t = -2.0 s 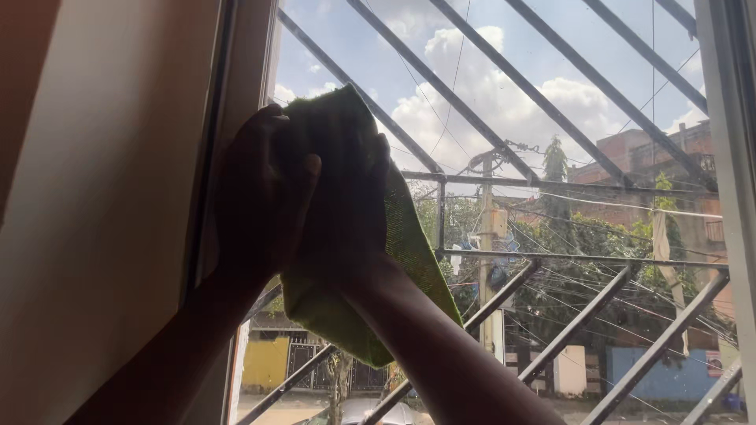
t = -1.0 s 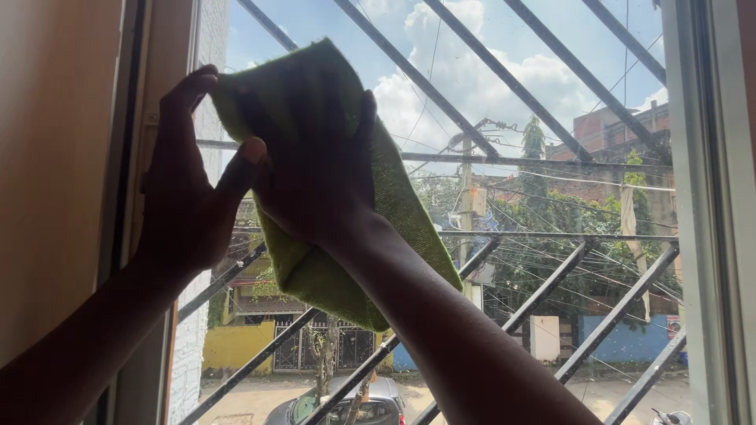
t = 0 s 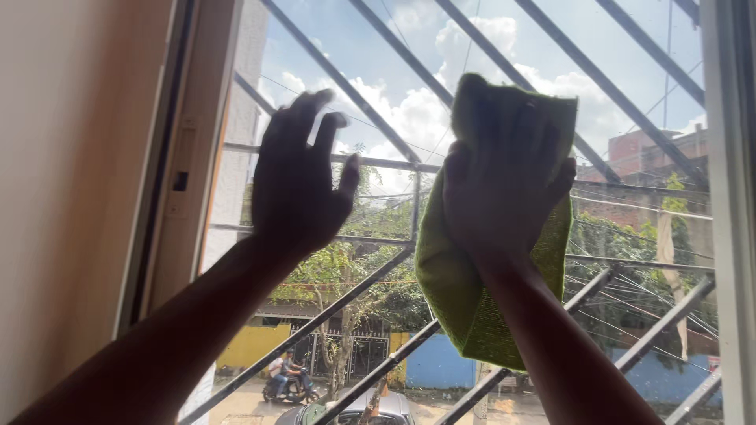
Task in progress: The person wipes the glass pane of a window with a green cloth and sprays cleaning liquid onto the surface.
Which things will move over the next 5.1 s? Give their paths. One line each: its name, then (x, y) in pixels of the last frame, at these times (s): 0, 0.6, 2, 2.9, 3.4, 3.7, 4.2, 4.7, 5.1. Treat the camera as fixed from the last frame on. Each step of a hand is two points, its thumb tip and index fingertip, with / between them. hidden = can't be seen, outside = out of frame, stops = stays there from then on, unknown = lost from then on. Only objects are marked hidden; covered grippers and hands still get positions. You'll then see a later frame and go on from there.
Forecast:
green cloth: (499, 218) (570, 218) (520, 241) (419, 209) (298, 270) (339, 302) (475, 296) (465, 282) (596, 302)
left hand: (353, 156)/(337, 124) (398, 177)/(395, 137) (420, 181)/(422, 135) (273, 211)/(242, 152) (216, 211)/(199, 152) (256, 227)/(249, 176) (295, 248)/(285, 210) (356, 242)/(338, 202) (355, 247)/(344, 211)
right hand: (458, 153)/(490, 90) (507, 185)/(528, 123) (457, 217)/(481, 158) (358, 169)/(386, 107) (220, 274)/(224, 195) (259, 293)/(258, 227) (421, 239)/(464, 181) (403, 259)/(422, 192) (539, 252)/(577, 198)

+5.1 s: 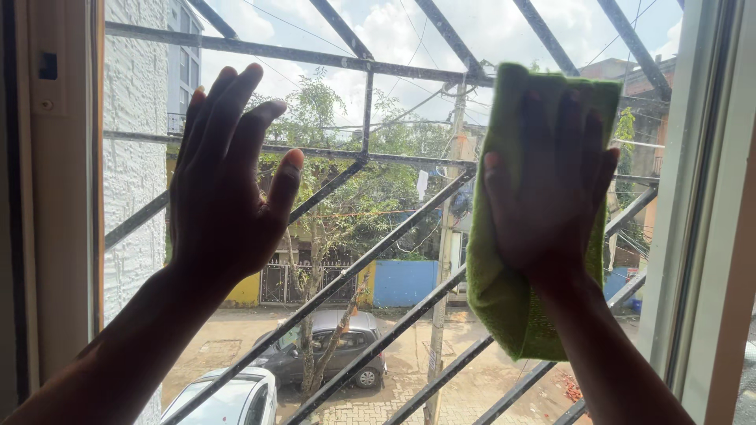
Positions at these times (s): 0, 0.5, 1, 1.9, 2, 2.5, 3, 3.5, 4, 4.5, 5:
green cloth: (546, 210) (538, 229) (645, 240) (371, 270) (354, 289) (299, 257) (239, 327) (422, 317) (346, 312) (535, 320) (537, 313)
left hand: (293, 155)/(277, 112) (426, 191)/(417, 135) (450, 207)/(444, 151) (234, 197)/(248, 150) (213, 203)/(220, 157) (130, 254)/(106, 176) (151, 281)/(126, 186) (204, 265)/(194, 207) (262, 244)/(240, 193) (287, 249)/(267, 190) (357, 263)/(338, 208)
right hand: (495, 162)/(539, 100) (480, 202)/(513, 138) (592, 206)/(626, 147) (298, 244)/(329, 170) (272, 294)/(275, 216) (220, 225)/(240, 150) (137, 320)/(133, 239) (363, 273)/(423, 205) (270, 314)/(299, 234) (487, 284)/(542, 229) (481, 269)/(534, 215)

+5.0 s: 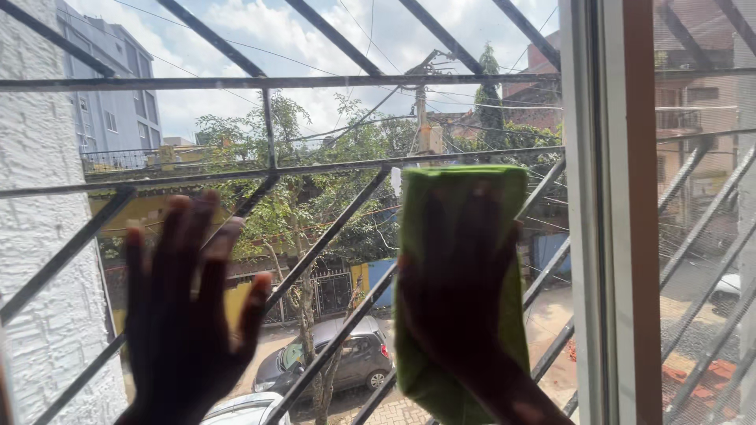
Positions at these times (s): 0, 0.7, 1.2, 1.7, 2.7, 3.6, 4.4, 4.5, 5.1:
green cloth: (461, 293) (554, 279) (402, 271) (505, 355) outside outside outside outside outside
left hand: (269, 278)/(238, 226) (338, 283)/(325, 229) (316, 274)/(294, 226) (294, 325)/(282, 271) outside outside outside outside outside
right hand: (406, 259)/(443, 200) (515, 245)/(568, 193) (336, 268)/(340, 201) (457, 345)/(459, 285) outside/(236, 418) outside outside/(269, 387) outside/(194, 404) outside

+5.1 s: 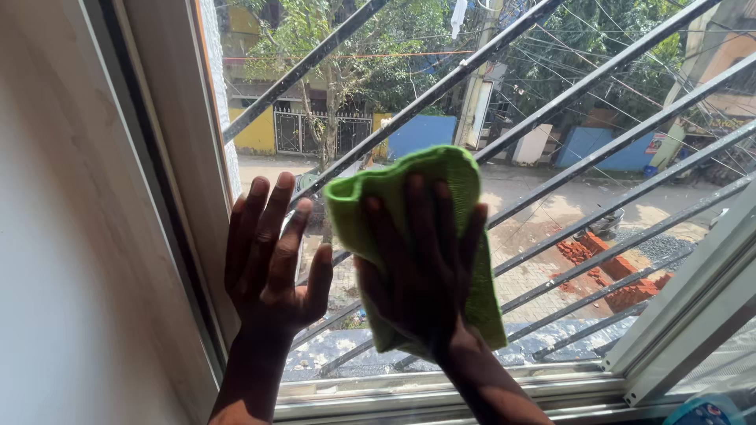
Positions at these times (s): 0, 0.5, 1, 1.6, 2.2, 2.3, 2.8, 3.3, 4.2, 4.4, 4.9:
green cloth: (417, 250) (572, 288) (500, 271) (654, 256) (557, 285) (563, 299) (611, 262) (595, 308) (596, 322) (633, 322) (656, 292)
left hand: (323, 242)/(304, 202) (323, 244)/(314, 209) (323, 242)/(311, 212) (459, 240)/(464, 205) (456, 245)/(454, 211) (456, 246)/(454, 213) (449, 248)/(452, 213) (448, 250)/(456, 216) (547, 264)/(568, 229) stops
right hand: (360, 251)/(374, 201) (515, 277)/(568, 231) (444, 267)/(468, 225) (595, 247)/(661, 203) (500, 280)/(534, 238) (508, 296)/(542, 257) (557, 239)/(616, 196) (553, 288)/(563, 254) (550, 314)/(597, 274) (588, 307)/(644, 274) (628, 275)/(699, 247)

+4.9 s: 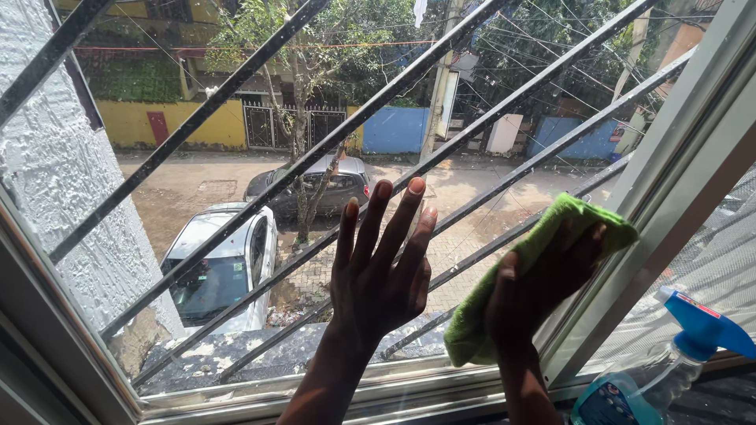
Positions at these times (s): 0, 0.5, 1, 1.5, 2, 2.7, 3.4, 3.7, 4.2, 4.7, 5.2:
green cloth: (537, 274) (506, 253) (544, 286) (419, 285) (475, 310) (319, 331) (222, 331) (223, 369) (280, 369) (215, 374) (270, 372)
left hand: (414, 252)/(430, 212) (418, 250)/(422, 216) (401, 256)/(408, 225) (316, 271)/(319, 234) (305, 282)/(309, 247) (193, 298)/(177, 257) (121, 365)/(72, 317) (153, 386)/(68, 322) (160, 381)/(79, 320) (130, 380)/(75, 324) (138, 370)/(88, 321)
right hand: (511, 257)/(578, 225) (449, 251)/(491, 197) (525, 263)/(581, 231) (366, 289)/(393, 246) (436, 301)/(492, 267) (282, 347)/(263, 316) (162, 349)/(136, 312) (158, 396)/(123, 366) (243, 387)/(197, 370) (167, 394)/(131, 366) (244, 391)/(221, 362)

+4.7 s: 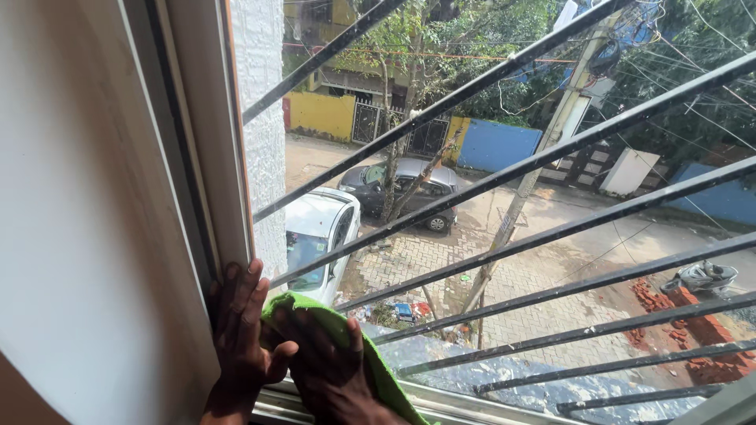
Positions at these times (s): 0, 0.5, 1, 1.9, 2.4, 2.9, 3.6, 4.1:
green cloth: (337, 354) (379, 368) (328, 313) (334, 366) (427, 356) (403, 389) (512, 391) (419, 387)
left hand: (291, 341)/(261, 281) (295, 334)/(270, 281) (286, 354)/(255, 285) (286, 351)/(253, 290) (321, 331)/(302, 288) (326, 339)/(316, 301) (329, 325)/(319, 297) (326, 323)/(331, 300)
right hand: (297, 357)/(279, 325) (352, 377)/(342, 345) (281, 321)/(284, 285) (297, 374)/(281, 339) (392, 349)/(423, 312) (371, 388)/(369, 354) (478, 372)/(546, 366) (388, 384)/(394, 353)

